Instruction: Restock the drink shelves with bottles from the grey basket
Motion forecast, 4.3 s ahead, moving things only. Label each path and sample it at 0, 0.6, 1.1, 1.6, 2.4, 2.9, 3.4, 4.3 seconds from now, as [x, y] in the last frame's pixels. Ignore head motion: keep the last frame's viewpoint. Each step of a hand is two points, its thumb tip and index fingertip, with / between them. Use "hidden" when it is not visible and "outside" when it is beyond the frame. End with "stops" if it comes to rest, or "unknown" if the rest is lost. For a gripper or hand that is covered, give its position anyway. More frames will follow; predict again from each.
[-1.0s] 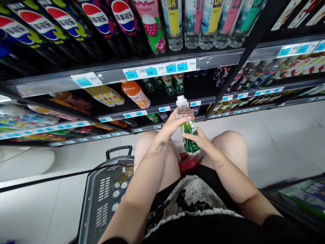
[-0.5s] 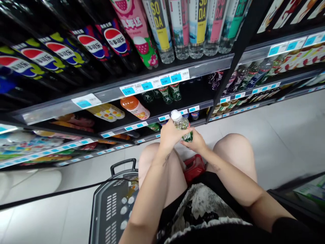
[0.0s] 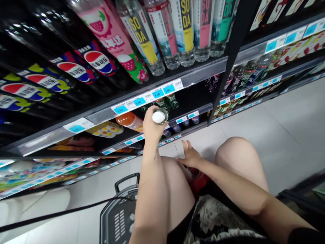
green-label drink bottle with white cap: [159, 119] [153, 108] hidden hidden hidden [152, 107] stops
left hand: [167, 121]/[159, 107] [159, 109]/[150, 106] unknown
right hand: [178, 160]/[182, 140] [177, 155]/[180, 145] [177, 153]/[178, 147] [179, 153]/[179, 147] [176, 154]/[178, 155] [174, 159]/[178, 159] [181, 166]/[182, 168] unknown

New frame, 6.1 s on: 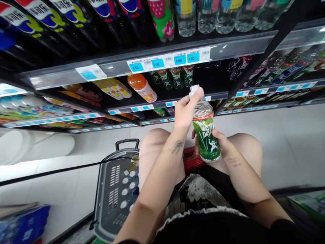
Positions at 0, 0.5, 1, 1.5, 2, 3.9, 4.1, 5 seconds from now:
green-label drink bottle with white cap: [205, 129] [203, 124] [200, 122] [196, 118] [197, 125] [200, 133] [199, 131] [186, 122]
left hand: [198, 87]/[201, 100] [197, 100]/[211, 103] [209, 119]/[203, 102] [210, 117]/[196, 96] [205, 120]/[200, 106] [213, 128]/[199, 113] [211, 125]/[199, 113] [177, 106]/[177, 109]
right hand: [215, 132]/[196, 138] [218, 126]/[192, 140] [215, 124]/[188, 141] [191, 125]/[190, 121] [198, 145]/[205, 125] unknown

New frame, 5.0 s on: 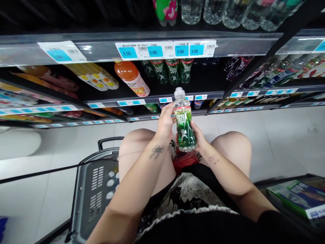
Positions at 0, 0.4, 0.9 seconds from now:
left hand: [176, 103]/[175, 106] [175, 96]/[184, 100] [179, 98]/[182, 106]
right hand: [191, 118]/[179, 130] [198, 121]/[184, 137] [185, 121]/[173, 134]

